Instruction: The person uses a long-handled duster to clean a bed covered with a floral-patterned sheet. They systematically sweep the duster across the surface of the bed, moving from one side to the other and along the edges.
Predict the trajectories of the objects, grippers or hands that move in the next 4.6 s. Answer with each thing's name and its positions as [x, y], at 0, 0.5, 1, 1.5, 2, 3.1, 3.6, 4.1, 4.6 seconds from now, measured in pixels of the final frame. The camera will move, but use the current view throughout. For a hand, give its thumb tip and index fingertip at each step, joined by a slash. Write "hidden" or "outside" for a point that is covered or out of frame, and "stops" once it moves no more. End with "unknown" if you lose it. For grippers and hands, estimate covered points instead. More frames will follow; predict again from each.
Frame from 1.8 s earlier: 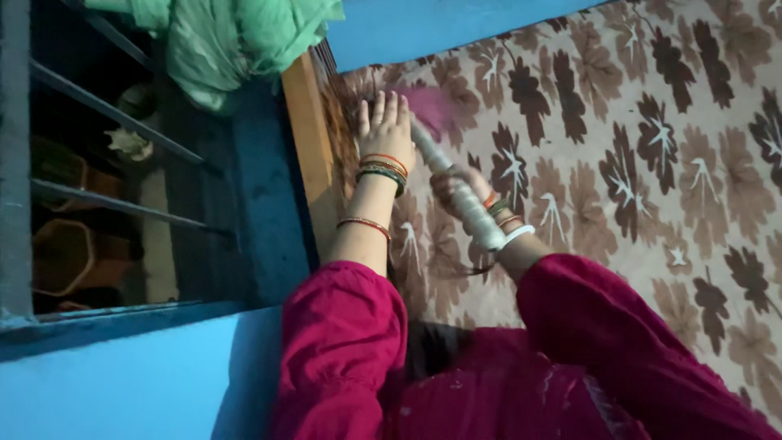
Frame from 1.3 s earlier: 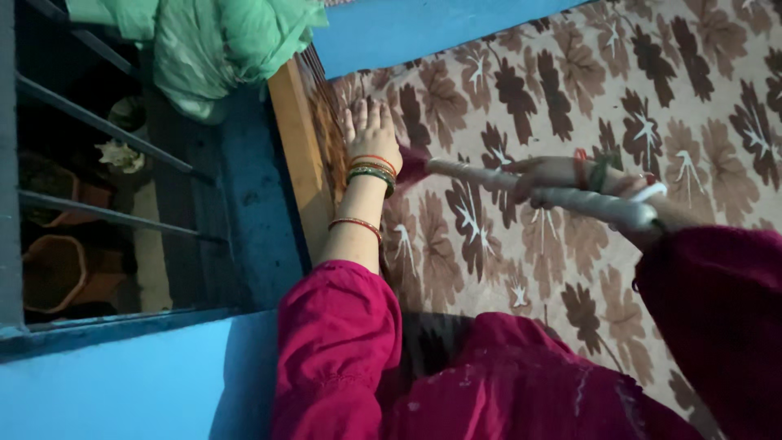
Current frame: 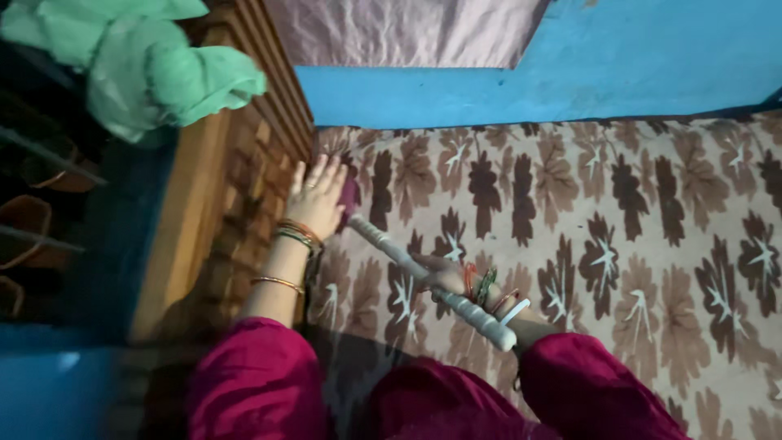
pink duster with white handle: [401, 257] [439, 226] [528, 224] [553, 273] [598, 241] [622, 220] outside [705, 257] outside
left hand: [340, 206]/[342, 167] [436, 229]/[449, 203] [480, 235]/[494, 223] [508, 229]/[524, 214] [482, 184]/[498, 164] [605, 193]/[631, 171] [670, 201]/[697, 184] [685, 208]/[716, 195] [637, 134]/[659, 119]
right hand: [420, 286]/[414, 256] [460, 278]/[457, 245] [530, 269]/[538, 230] [568, 320]/[574, 288] [555, 231]/[562, 234] [605, 231]/[599, 231] [762, 334]/outside [668, 270]/[674, 266] [732, 239]/[754, 238]

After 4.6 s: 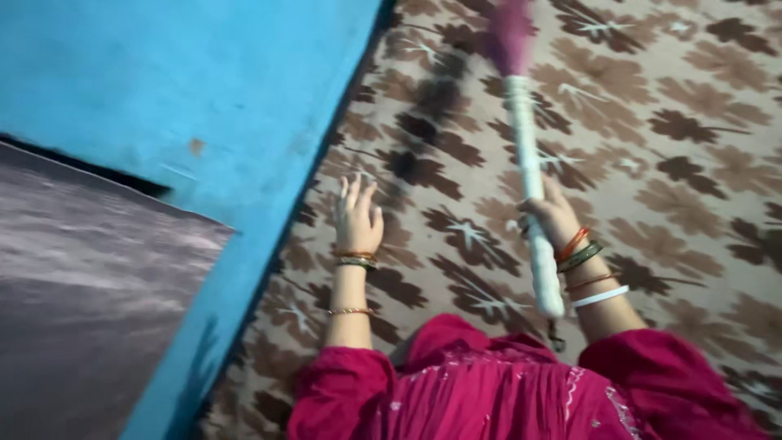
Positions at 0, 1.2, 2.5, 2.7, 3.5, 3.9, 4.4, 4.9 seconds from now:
pink duster with white handle: [527, 147] [581, 80] [436, 31] [480, 2] outside [575, 18] outside outside
left hand: [377, 208]/[374, 182] [425, 154]/[409, 119] [363, 64]/[352, 25] [366, 67]/[353, 31] [415, 60]/[401, 31] [444, 39]/[440, 2] [445, 32]/outside [455, 27]/outside
right hand: [525, 208]/[529, 177] [547, 110]/[544, 110] [450, 77]/[452, 53] [481, 58]/[489, 25] [521, 44]/[518, 6] [523, 69]/[559, 53] [526, 11]/outside [543, 24]/[572, 15]

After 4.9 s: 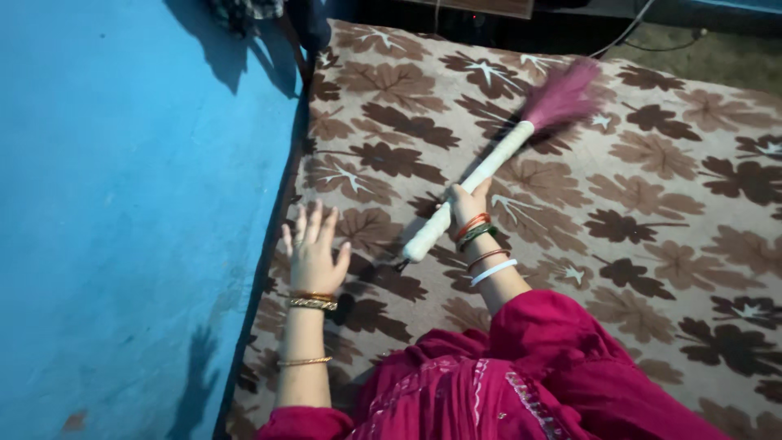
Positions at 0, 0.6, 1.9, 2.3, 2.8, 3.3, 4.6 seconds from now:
pink duster with white handle: [499, 156] [400, 179] [312, 262] [470, 234] [404, 300] [413, 314] [413, 395]
left hand: [347, 244]/[336, 208] [341, 239]/[327, 201] [279, 300]/[259, 264] [352, 309]/[334, 272] [386, 339]/[362, 303] [327, 404]/[302, 381] outside
right hand: [451, 190]/[481, 170] [399, 231]/[411, 195] [333, 298]/[324, 269] [446, 274]/[462, 244] [408, 317]/[398, 315] [377, 350]/[387, 334] [390, 412]/[391, 410]

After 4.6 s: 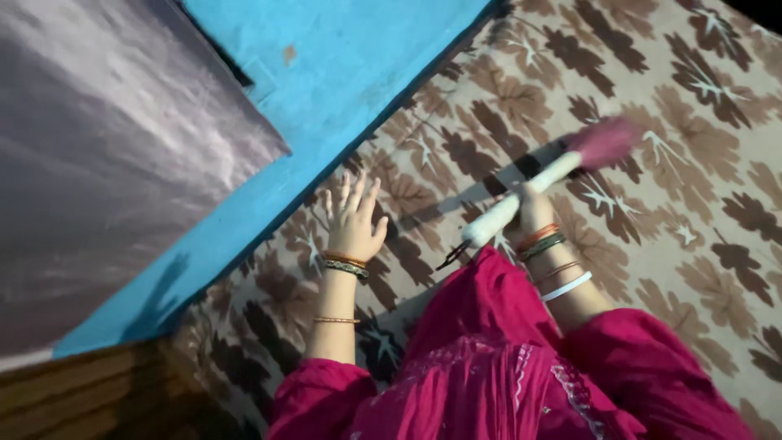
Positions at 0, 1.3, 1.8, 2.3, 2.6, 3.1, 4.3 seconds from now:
pink duster with white handle: [547, 177] [558, 253] [562, 185] [492, 265] [531, 258] [441, 350] [487, 394]
left hand: [385, 220]/[377, 180] [490, 274]/[476, 236] [455, 302]/[432, 269] [418, 344]/[388, 315] [372, 401]/[339, 378] outside/[318, 419] outside
right hand: [517, 183]/[514, 186] [548, 274]/[535, 282] [578, 215]/[568, 214] [484, 277]/[475, 284] [576, 258]/[558, 279] [446, 363]/[437, 371] [553, 422]/[509, 376]

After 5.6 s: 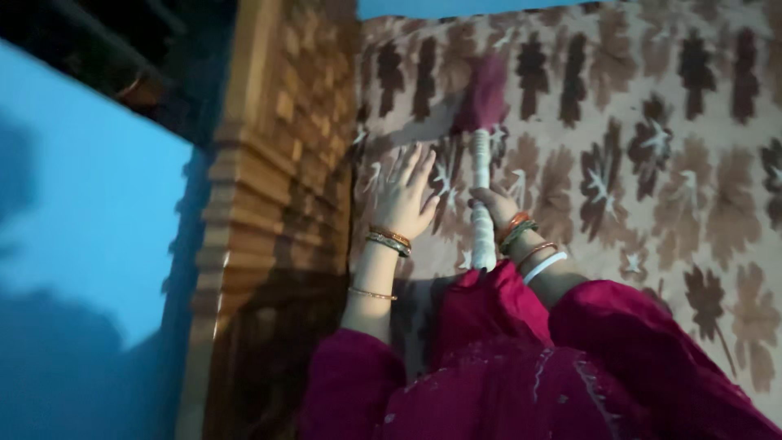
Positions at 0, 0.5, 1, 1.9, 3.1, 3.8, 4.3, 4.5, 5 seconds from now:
pink duster with white handle: [481, 165] [614, 206] [757, 296] [551, 308] [666, 376] [519, 302] [460, 283] [453, 289] [480, 378]
left hand: [436, 198]/[431, 150] [529, 219]/[542, 169] [660, 307]/[685, 259] [462, 336]/[461, 292] [465, 371]/[463, 334] [241, 359]/[221, 333] [246, 354]/[225, 334] [250, 350]/[226, 330] [248, 324]/[227, 307]
right hand: [476, 189]/[473, 186] [627, 251]/[617, 241] [719, 310]/[720, 301] [573, 374]/[562, 335] [665, 399]/[637, 403] [489, 295]/[478, 299] [405, 288]/[403, 290] [399, 296]/[396, 301] [460, 403]/[449, 403]

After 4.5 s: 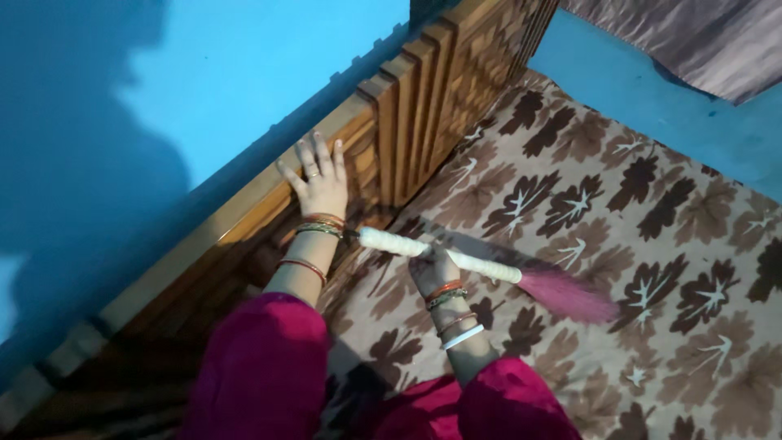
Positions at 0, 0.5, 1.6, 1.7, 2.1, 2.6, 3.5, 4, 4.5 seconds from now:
pink duster with white handle: [484, 266] [465, 339] [457, 422] outside outside outside outside outside outside
left hand: [334, 169]/[335, 140] [345, 154]/[345, 128] [388, 433]/[400, 387] outside/[400, 396] outside outside outside outside outside
right hand: [437, 243]/[433, 245] [433, 349]/[421, 346] outside outside outside outside outside outside outside

